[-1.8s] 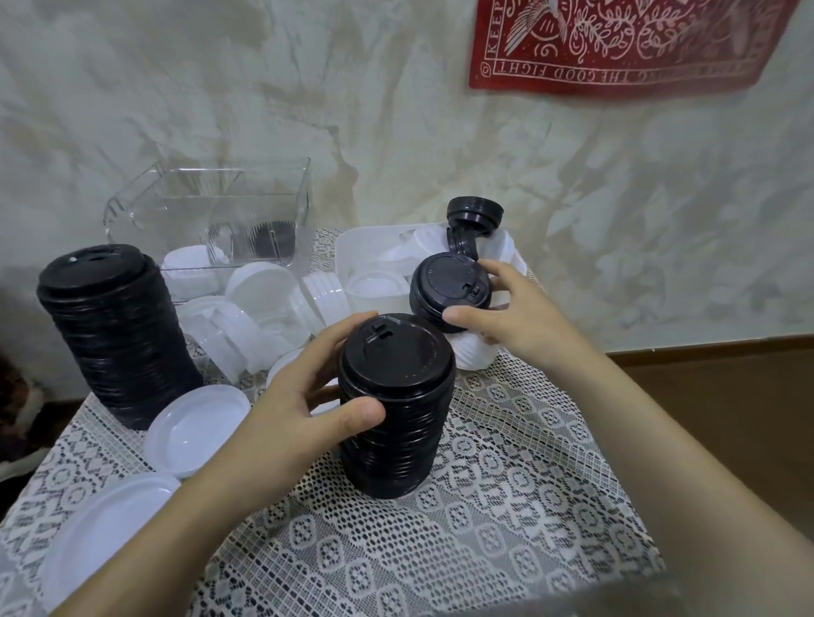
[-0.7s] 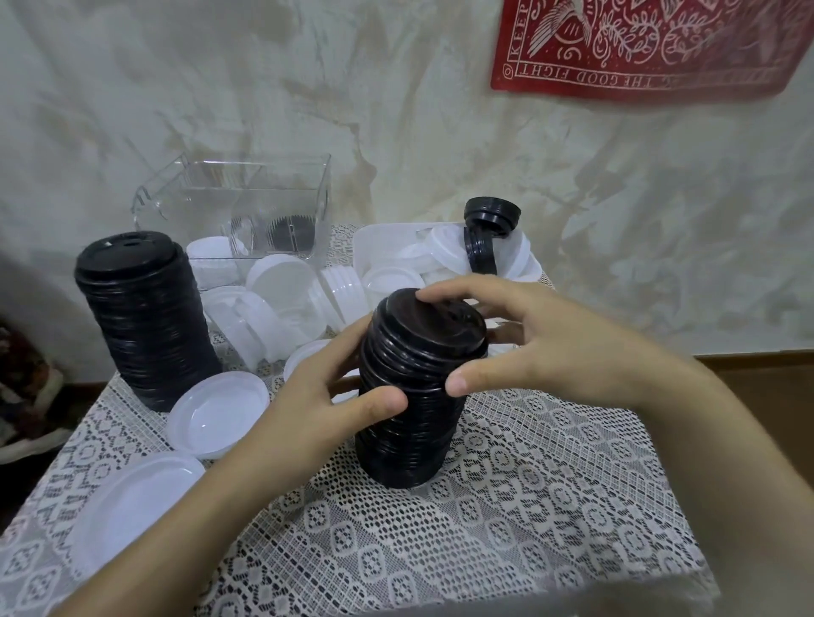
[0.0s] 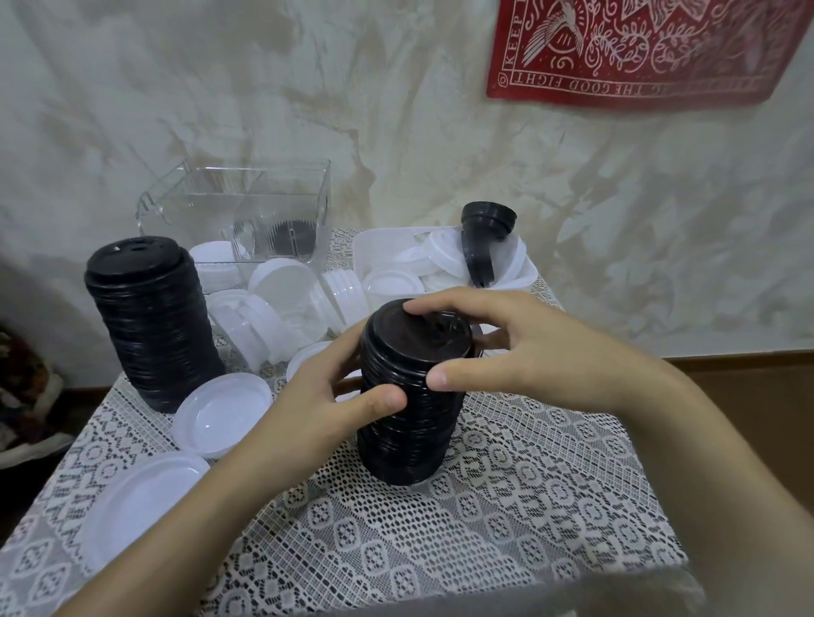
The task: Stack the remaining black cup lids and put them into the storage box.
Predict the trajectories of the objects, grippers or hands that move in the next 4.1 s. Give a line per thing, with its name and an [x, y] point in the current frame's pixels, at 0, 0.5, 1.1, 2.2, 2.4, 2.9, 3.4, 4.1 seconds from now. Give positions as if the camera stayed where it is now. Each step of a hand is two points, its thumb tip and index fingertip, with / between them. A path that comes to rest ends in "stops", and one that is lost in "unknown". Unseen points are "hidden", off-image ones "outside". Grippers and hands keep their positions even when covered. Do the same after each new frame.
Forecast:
small bunch of black cup lids: [420, 338] [420, 342] [430, 325] [436, 332] [424, 341] stops
left hand: [414, 396]/[408, 322] [410, 394]/[408, 318] [402, 381]/[397, 317] [404, 382]/[401, 314] [408, 378]/[403, 312] [409, 401]/[405, 318] [410, 407]/[406, 319] [401, 374]/[392, 300]
right hand: [432, 380]/[405, 312] [420, 391]/[404, 312] [434, 373]/[423, 300] [452, 382]/[432, 306] [430, 396]/[418, 313] [426, 392]/[422, 292] [425, 388]/[414, 296] [433, 397]/[424, 297]

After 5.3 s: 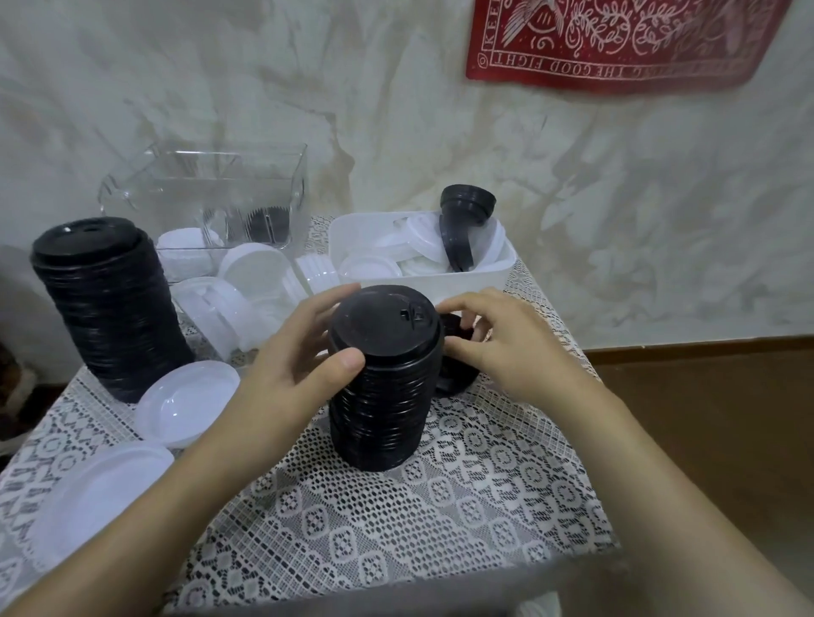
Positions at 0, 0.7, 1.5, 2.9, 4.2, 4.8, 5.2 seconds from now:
small bunch of black cup lids: [455, 356] [479, 276] [387, 309] [387, 312] [382, 320] stops
left hand: [358, 354]/[364, 291] [356, 354]/[362, 289] [372, 359]/[364, 286] [387, 384]/[353, 280] [379, 388]/[374, 313] [366, 360]/[356, 275] [355, 344]/[359, 278]
right hand: [435, 342]/[430, 314] [501, 258]/[491, 260] [406, 353]/[395, 260] [394, 362]/[388, 282] [372, 363]/[382, 284] [398, 362]/[395, 274] [383, 417]/[387, 312]

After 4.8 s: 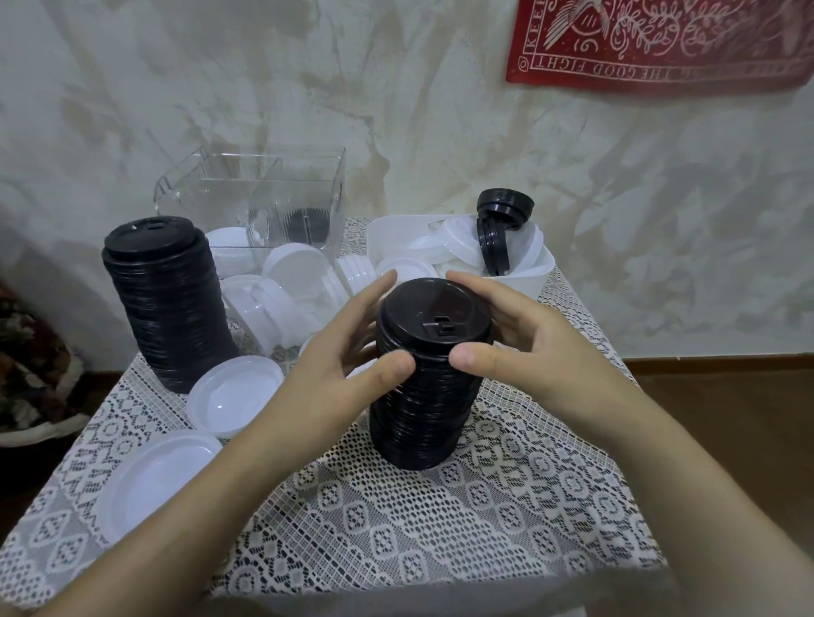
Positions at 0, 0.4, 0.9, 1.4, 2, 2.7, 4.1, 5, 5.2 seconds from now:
small bunch of black cup lids: [493, 247] [493, 247] [493, 247] [493, 247] [491, 229] [450, 243] [425, 309] [426, 311] [432, 308]
left hand: [420, 361]/[403, 277] [410, 344]/[406, 280] [439, 370]/[420, 278] [440, 371]/[417, 279] [434, 369]/[420, 279] [434, 366]/[425, 278] [445, 377]/[423, 292] [427, 385]/[421, 297] [444, 392]/[422, 294]
right hand: [447, 364]/[442, 277] [427, 417]/[431, 314] [448, 407]/[434, 312] [488, 281]/[473, 268] [493, 248]/[505, 254] [425, 266]/[445, 230] [438, 344]/[410, 288] [442, 346]/[419, 281] [446, 352]/[433, 278]

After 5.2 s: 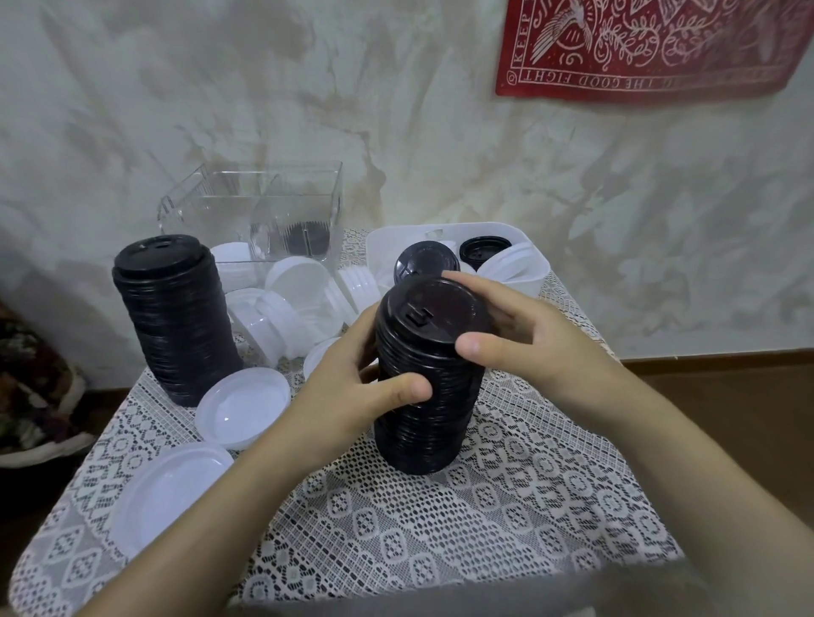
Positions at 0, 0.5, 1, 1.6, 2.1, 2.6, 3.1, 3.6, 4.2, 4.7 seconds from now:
small bunch of black cup lids: [426, 261] [426, 261] [426, 261] [426, 261] [422, 267] [442, 259] [452, 207] [436, 301] [492, 261] [440, 306]
white cup lid: hidden hidden hidden hidden hidden hidden [438, 248] [432, 343] [497, 303] [506, 383]
left hand: [448, 395]/[423, 302] [448, 390]/[428, 302] [439, 393]/[427, 313] [433, 374]/[398, 268] [442, 368]/[418, 278] [440, 372]/[419, 281] [430, 373]/[409, 283] [432, 367]/[417, 295] [429, 367]/[419, 291] [442, 362]/[420, 290]
right hand: [449, 357]/[434, 286] [454, 344]/[430, 271] [428, 366]/[417, 281] [463, 314]/[445, 273] [432, 267]/[432, 246] [466, 252]/[458, 233] [484, 211]/[472, 184] [453, 296]/[439, 266] [489, 285]/[491, 262] [459, 350]/[428, 286]

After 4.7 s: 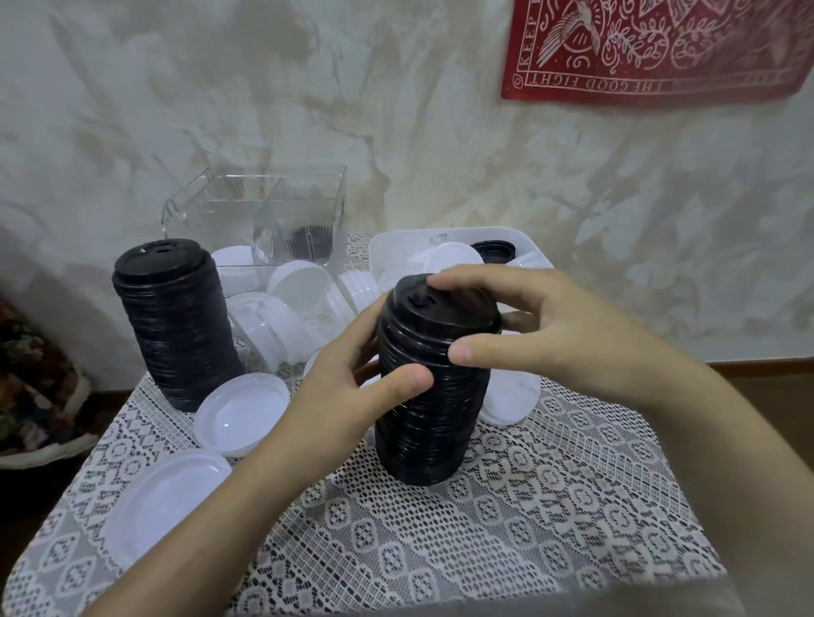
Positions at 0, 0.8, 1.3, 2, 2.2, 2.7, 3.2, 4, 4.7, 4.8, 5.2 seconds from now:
bunch of smaller black cup lids: [492, 252] [492, 252] [492, 252] [492, 252] [493, 250] [488, 246] [474, 233] [356, 177] [233, 169] [213, 172] [115, 193]
left hand: [442, 372]/[422, 297] [437, 369]/[426, 301] [426, 345]/[416, 280] [421, 340]/[415, 286] [420, 342]/[413, 287] [419, 341]/[412, 290] [417, 346]/[410, 290] [384, 231]/[334, 150] [293, 230]/[229, 131] [279, 237]/[220, 138] [117, 246]/[111, 196]
right hand: [460, 360]/[430, 293] [452, 361]/[416, 305] [440, 372]/[435, 279] [493, 265]/[481, 257] [494, 234]/[484, 231] [498, 265]/[497, 252] [483, 246]/[486, 245] [405, 176]/[385, 173] [258, 200]/[260, 168] [223, 213]/[232, 168] [154, 259]/[143, 190]

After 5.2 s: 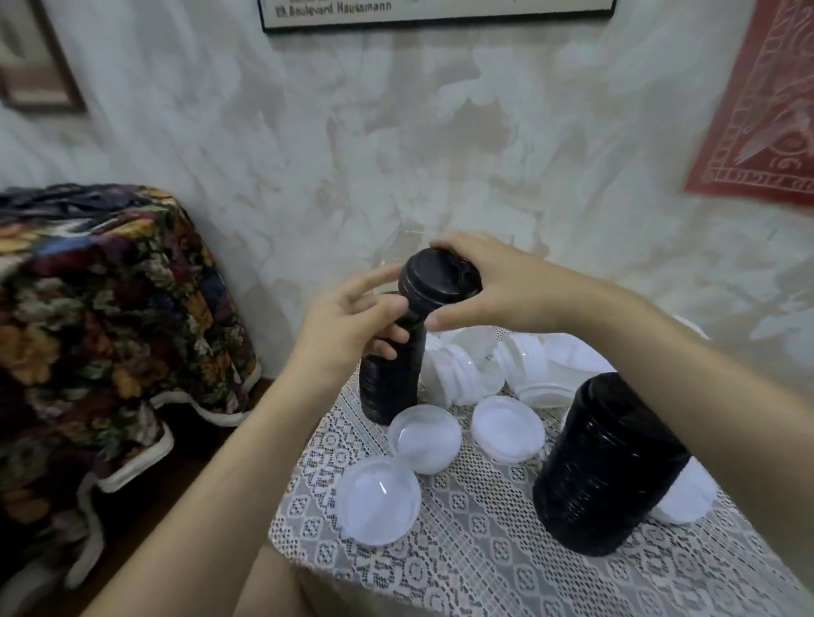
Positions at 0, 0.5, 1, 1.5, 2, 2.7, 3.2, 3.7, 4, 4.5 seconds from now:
bunch of smaller black cup lids: [440, 284] [441, 315] [454, 313] [482, 309] [507, 323] [502, 301] [422, 291] [392, 286] [428, 269] [429, 287]
left hand: [400, 304]/[404, 271] [405, 326]/[412, 299] [415, 319]/[424, 295] [441, 313]/[453, 290] [483, 332]/[477, 338] [462, 313]/[468, 319] [370, 304]/[375, 274] [372, 314]/[373, 286] [371, 307]/[366, 282] [410, 327]/[396, 286]
right hand: [429, 320]/[423, 268] [431, 341]/[428, 293] [441, 327]/[435, 292] [470, 322]/[464, 287] [494, 339]/[485, 295] [485, 335]/[477, 267] [412, 320]/[410, 271] [383, 314]/[384, 259] [411, 290]/[415, 264] [406, 291]/[411, 275]

